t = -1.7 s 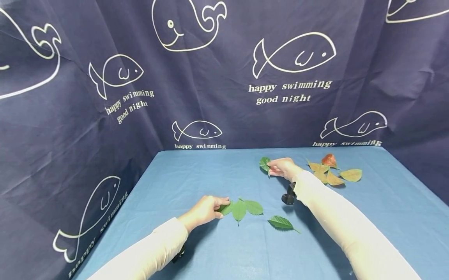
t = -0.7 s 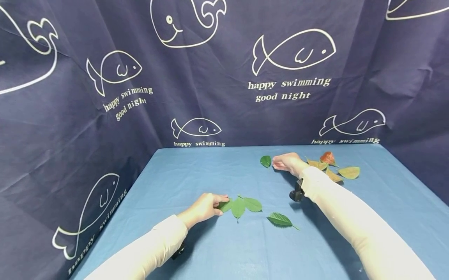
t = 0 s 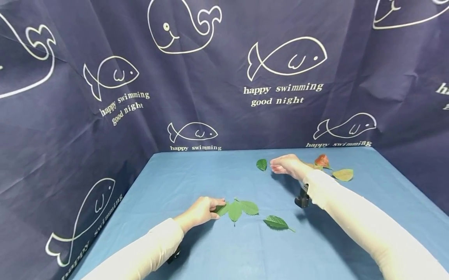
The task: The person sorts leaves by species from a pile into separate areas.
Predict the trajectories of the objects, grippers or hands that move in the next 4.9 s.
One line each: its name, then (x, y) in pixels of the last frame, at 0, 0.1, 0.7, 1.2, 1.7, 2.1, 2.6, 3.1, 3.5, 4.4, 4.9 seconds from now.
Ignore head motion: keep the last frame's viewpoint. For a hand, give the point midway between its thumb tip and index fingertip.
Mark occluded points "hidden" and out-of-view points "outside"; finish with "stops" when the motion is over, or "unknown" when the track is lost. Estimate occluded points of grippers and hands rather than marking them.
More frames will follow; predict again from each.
right hand: (276, 163) (277, 164) (281, 165) (283, 168) (280, 173) (280, 177) (280, 182) (280, 190) (279, 199) (278, 217) (280, 222)

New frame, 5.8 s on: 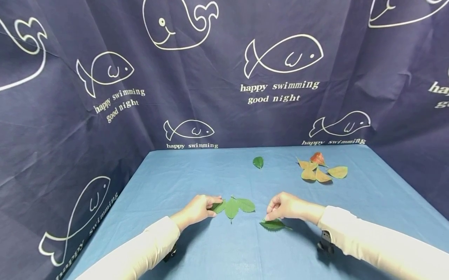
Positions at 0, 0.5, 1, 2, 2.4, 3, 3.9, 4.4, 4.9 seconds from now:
dark green serrated leaf: (273, 225) (273, 223) (274, 218) (274, 190) (274, 185) (272, 178) (267, 170) (259, 165) (255, 164)
right hand: (273, 220) (275, 223) (275, 217) (277, 187) (277, 182) (275, 177) (272, 167) (263, 163) (262, 163)

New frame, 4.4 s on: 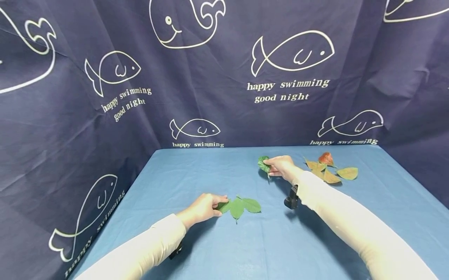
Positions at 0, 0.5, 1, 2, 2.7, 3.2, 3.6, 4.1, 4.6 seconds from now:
right hand: (270, 163) (268, 163) (268, 161) (266, 158) (266, 158) (276, 150) (278, 151) (277, 158) (269, 167)

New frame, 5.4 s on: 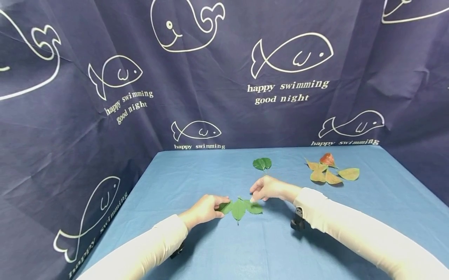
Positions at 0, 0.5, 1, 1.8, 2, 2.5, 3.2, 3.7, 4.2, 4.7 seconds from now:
light green pointed leaf: (253, 208) (253, 207) (253, 208) (252, 207) (252, 204) (252, 201) (253, 194) (254, 188) (259, 184) (265, 180)
right hand: (255, 197) (256, 207) (259, 209) (258, 205) (259, 204) (259, 200) (260, 194) (262, 189) (268, 184) (273, 179)

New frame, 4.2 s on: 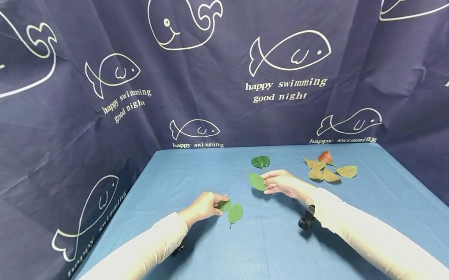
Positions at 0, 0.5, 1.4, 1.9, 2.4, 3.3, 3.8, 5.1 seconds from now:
light green pointed leaf: (257, 182) (264, 179) (271, 170) (276, 169) (277, 171) stops
right hand: (266, 182) (272, 178) (280, 169) (286, 168) (287, 170) (292, 169) (286, 171) (256, 189)

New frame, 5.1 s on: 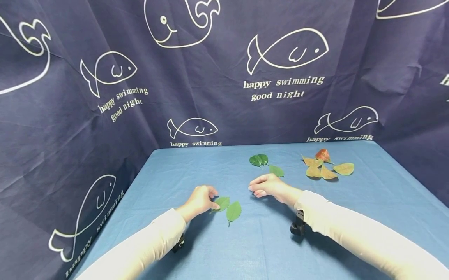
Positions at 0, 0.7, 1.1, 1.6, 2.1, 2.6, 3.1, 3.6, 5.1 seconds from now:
light green oval leaf with stem: (234, 212) (234, 212) (233, 211) (233, 214) (231, 211) (228, 205) (234, 195) (242, 187) (263, 173)
green oval leaf: (222, 203) (221, 203) (221, 203) (221, 203) (222, 203) (220, 202) (221, 196) (226, 190) (244, 172)
left hand: (223, 203) (221, 205) (221, 205) (221, 206) (221, 206) (221, 205) (222, 198) (227, 190) (244, 171)
right hand: (254, 188) (240, 198) (239, 205) (239, 206) (239, 204) (240, 201) (246, 193) (255, 186) (275, 172)

